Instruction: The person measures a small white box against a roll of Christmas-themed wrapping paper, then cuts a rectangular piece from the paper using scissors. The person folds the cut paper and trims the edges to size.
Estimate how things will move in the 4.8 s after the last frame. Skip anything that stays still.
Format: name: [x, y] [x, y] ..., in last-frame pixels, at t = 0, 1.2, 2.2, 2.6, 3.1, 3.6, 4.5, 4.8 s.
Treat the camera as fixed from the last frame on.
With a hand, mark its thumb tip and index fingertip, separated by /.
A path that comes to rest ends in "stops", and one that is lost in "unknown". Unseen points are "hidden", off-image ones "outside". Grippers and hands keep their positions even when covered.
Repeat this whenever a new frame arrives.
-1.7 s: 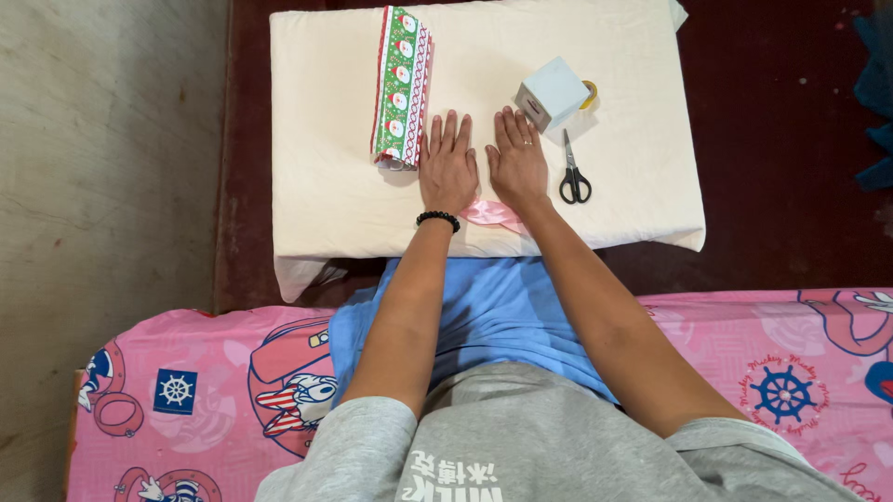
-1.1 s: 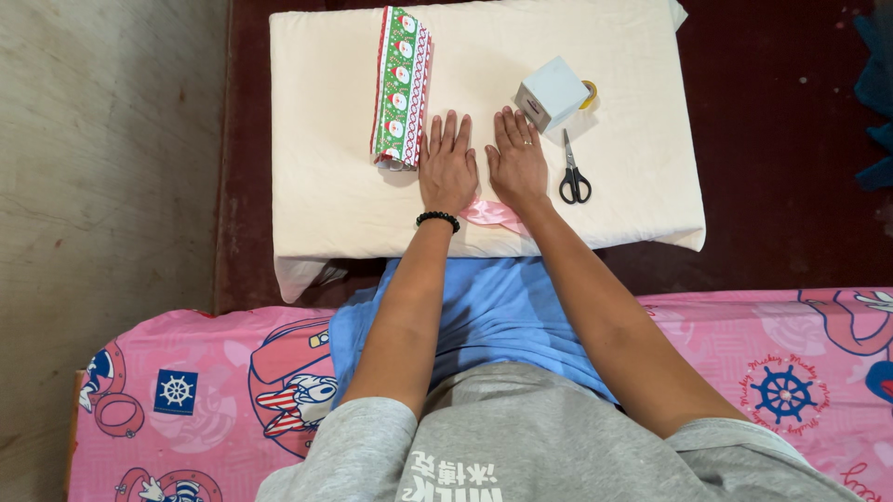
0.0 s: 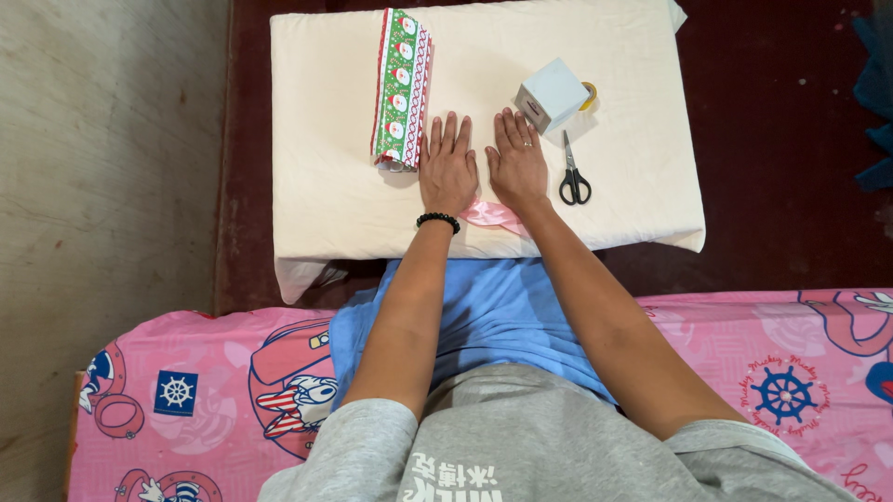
Christmas wrapping paper: [402, 89] [402, 89] [402, 89] [402, 89] [402, 89] [414, 77] [451, 78] [447, 79]
small white box: [551, 95] [551, 95] [523, 111] [505, 111] [507, 111] [530, 102] [521, 117] [521, 117]
pink ribbon: [490, 215] [490, 215] [490, 215] [490, 215] [490, 215] [490, 215] [490, 215] [448, 187]
left hand: [471, 152]/[466, 118] [473, 158]/[466, 129] [459, 158]/[469, 148] [500, 116]/[472, 98] [472, 117]/[480, 104] [420, 126]/[398, 81] [413, 128]/[384, 93] [412, 130]/[395, 120]
right hand: [489, 148]/[501, 115] [506, 156]/[498, 129] [527, 141]/[535, 82] [498, 148]/[523, 76] [497, 149]/[521, 71] [515, 133]/[560, 66] [496, 148]/[533, 98] [460, 212]/[449, 186]

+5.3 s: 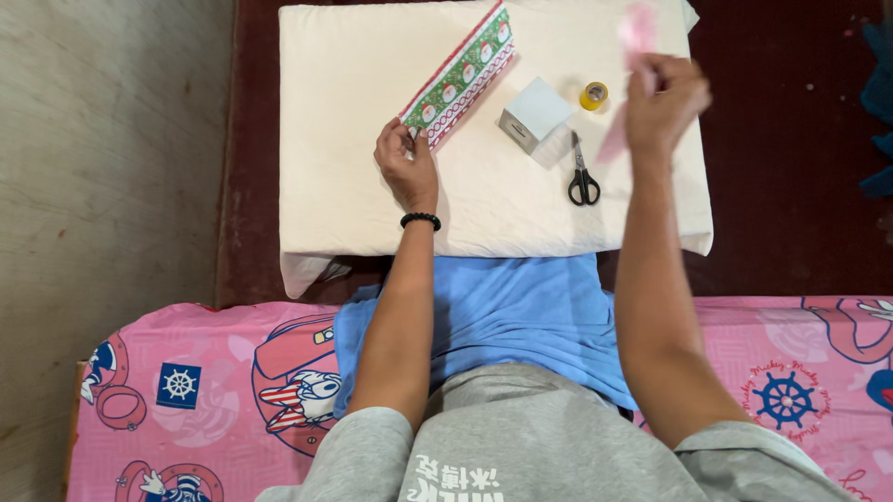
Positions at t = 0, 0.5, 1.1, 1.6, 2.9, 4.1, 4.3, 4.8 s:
Christmas wrapping paper: [459, 77] [468, 80] [481, 91] [474, 90] [498, 107] [471, 113] stops
small white box: [534, 113] [534, 113] [534, 113] hidden [514, 108] [534, 113] [519, 111] [513, 110]
pink ribbon: [632, 77] [624, 106] [625, 123] stops
left hand: [425, 134]/[415, 131] [440, 146]/[436, 135] [456, 145]/[440, 99] [387, 134]/[374, 100] [494, 165]/[501, 147] [400, 132]/[379, 112] [395, 128]/[377, 114] [385, 134]/[363, 113]
right hand: [643, 71]/[640, 56] [616, 110]/[643, 70] [499, 136]/[510, 122] [538, 124]/[534, 113] [525, 124]/[526, 85] [561, 129]/[543, 92] [541, 130]/[527, 86] [527, 130]/[534, 92]

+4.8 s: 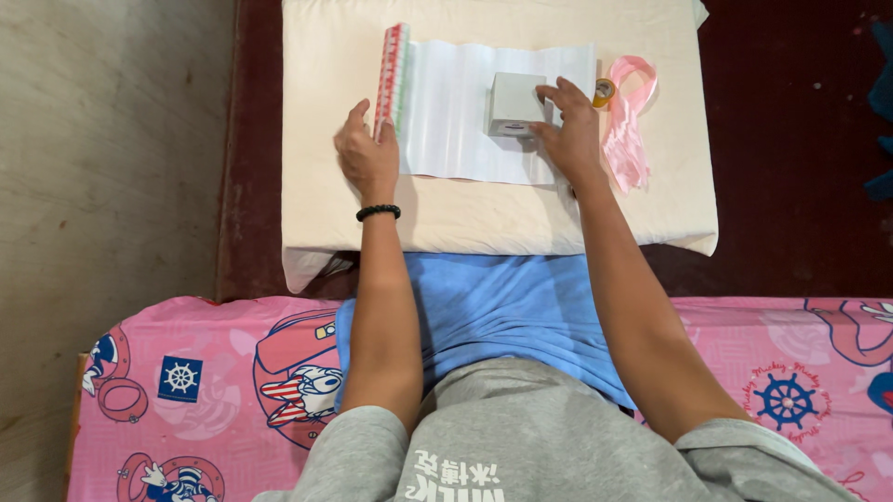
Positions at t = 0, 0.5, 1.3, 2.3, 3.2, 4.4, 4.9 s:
Christmas wrapping paper: [472, 109] [486, 108] [497, 106] [504, 107] [499, 107] [481, 107] [499, 108]
left hand: [388, 128]/[366, 107] [441, 137]/[437, 116] [490, 129]/[506, 107] [488, 123]/[508, 102] [491, 122]/[512, 106] [504, 106]/[501, 96] [500, 118]/[504, 93]
right hand: [531, 127]/[539, 88] [534, 127]/[540, 93] [558, 115]/[562, 75] [581, 106]/[581, 88] [568, 105]/[571, 84] [545, 104]/[542, 84] [571, 125]/[571, 87]

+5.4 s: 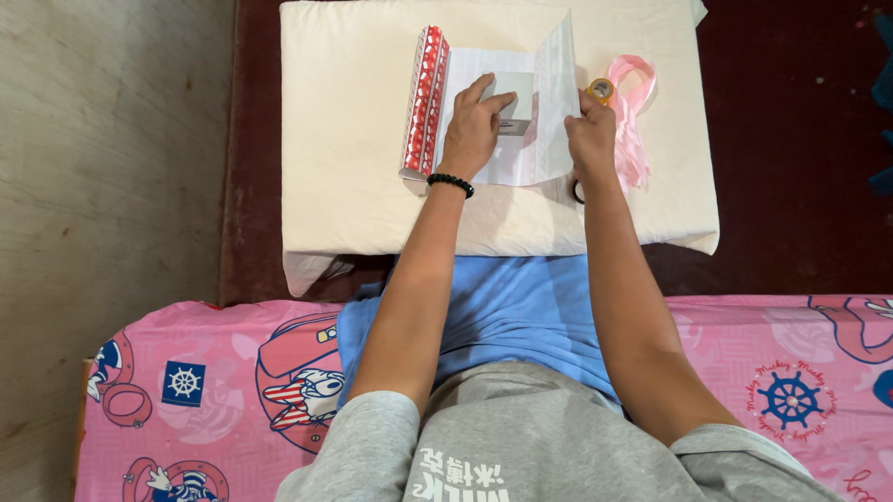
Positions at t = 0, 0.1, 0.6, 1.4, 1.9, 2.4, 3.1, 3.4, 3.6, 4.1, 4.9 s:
Christmas wrapping paper: [497, 109] [497, 109] [499, 111] [500, 110] [501, 112] [501, 110] [485, 125] [477, 126] [461, 127] [452, 122] [433, 110]
small white box: [509, 103] [508, 104] [508, 105] [509, 103] [509, 105] [506, 102] [500, 120] [516, 91] [555, 64] stops
black-handled scissors: [578, 188] [578, 188] [578, 188] [578, 188] [578, 188] [578, 188] [578, 188] [578, 188] [578, 188] [578, 188] [553, 160]
left hand: [492, 119]/[513, 96] [491, 118]/[512, 96] [493, 120]/[514, 98] [492, 118]/[515, 97] [493, 121]/[515, 99] [471, 126]/[468, 98] [460, 142]/[446, 122] [450, 147]/[443, 117] [432, 120]/[442, 101] [455, 146]/[465, 116] [493, 184]/[498, 147]
right hand: [568, 124]/[558, 89] [571, 125]/[560, 97] [580, 134]/[584, 106] [581, 127]/[582, 89] [604, 118]/[612, 110] [580, 132]/[594, 114] [509, 148]/[529, 72] [509, 112]/[542, 58] [542, 80]/[591, 31] [569, 86]/[593, 65] [555, 162]/[560, 145]

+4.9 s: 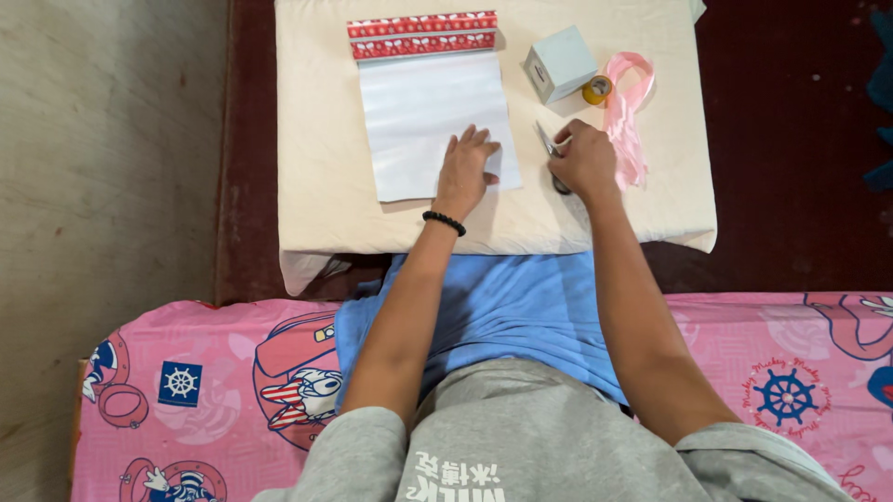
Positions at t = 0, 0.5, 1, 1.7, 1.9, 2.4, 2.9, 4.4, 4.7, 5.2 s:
Christmas wrapping paper: [433, 107] [426, 94] [426, 93] [424, 93] [424, 93] [425, 93] [426, 92] [467, 105] [465, 138] [477, 160]
black-handled scissors: [554, 158] [548, 155] [545, 152] [539, 152] [539, 153] [520, 182] [519, 182] [583, 178] stops
left hand: [492, 182]/[498, 145] [482, 166]/[494, 137] [502, 177]/[496, 162] [491, 165]/[495, 160] [491, 166]/[493, 160] [490, 166]/[495, 162] [491, 175]/[496, 169] [522, 166]/[529, 187] [484, 114]/[486, 129] [441, 138]/[438, 83]
right hand: [554, 160]/[559, 143] [563, 180]/[571, 157] [559, 171]/[560, 154] [546, 170]/[544, 158] [539, 165]/[539, 163] [525, 182]/[525, 194] [520, 190]/[522, 197] [537, 159]/[533, 151] [535, 201]/[531, 188] [549, 236]/[525, 213]

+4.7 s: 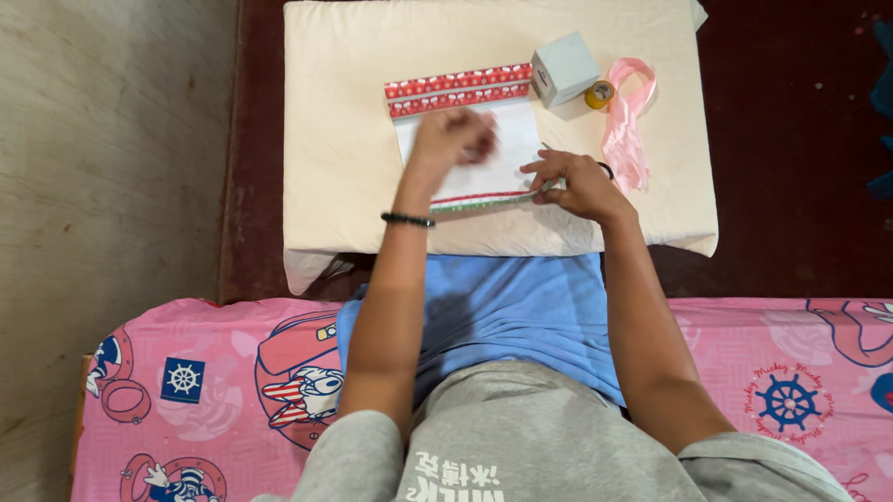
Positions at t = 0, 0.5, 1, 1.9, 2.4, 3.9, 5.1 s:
Christmas wrapping paper: [467, 139] [479, 162] [488, 146] [489, 156] [487, 145] [488, 151] [462, 136]
left hand: [487, 116]/[488, 131] [444, 139]/[441, 84] [458, 92]/[454, 85] [477, 127]/[471, 85] [431, 73]/[432, 60] [423, 95]/[423, 76] [401, 91]/[375, 51]
right hand: [537, 203]/[533, 189] [551, 238]/[527, 214] [532, 146]/[537, 134] [528, 111]/[532, 102] [544, 97]/[548, 84] [557, 75]/[561, 82] [450, 182]/[454, 137]

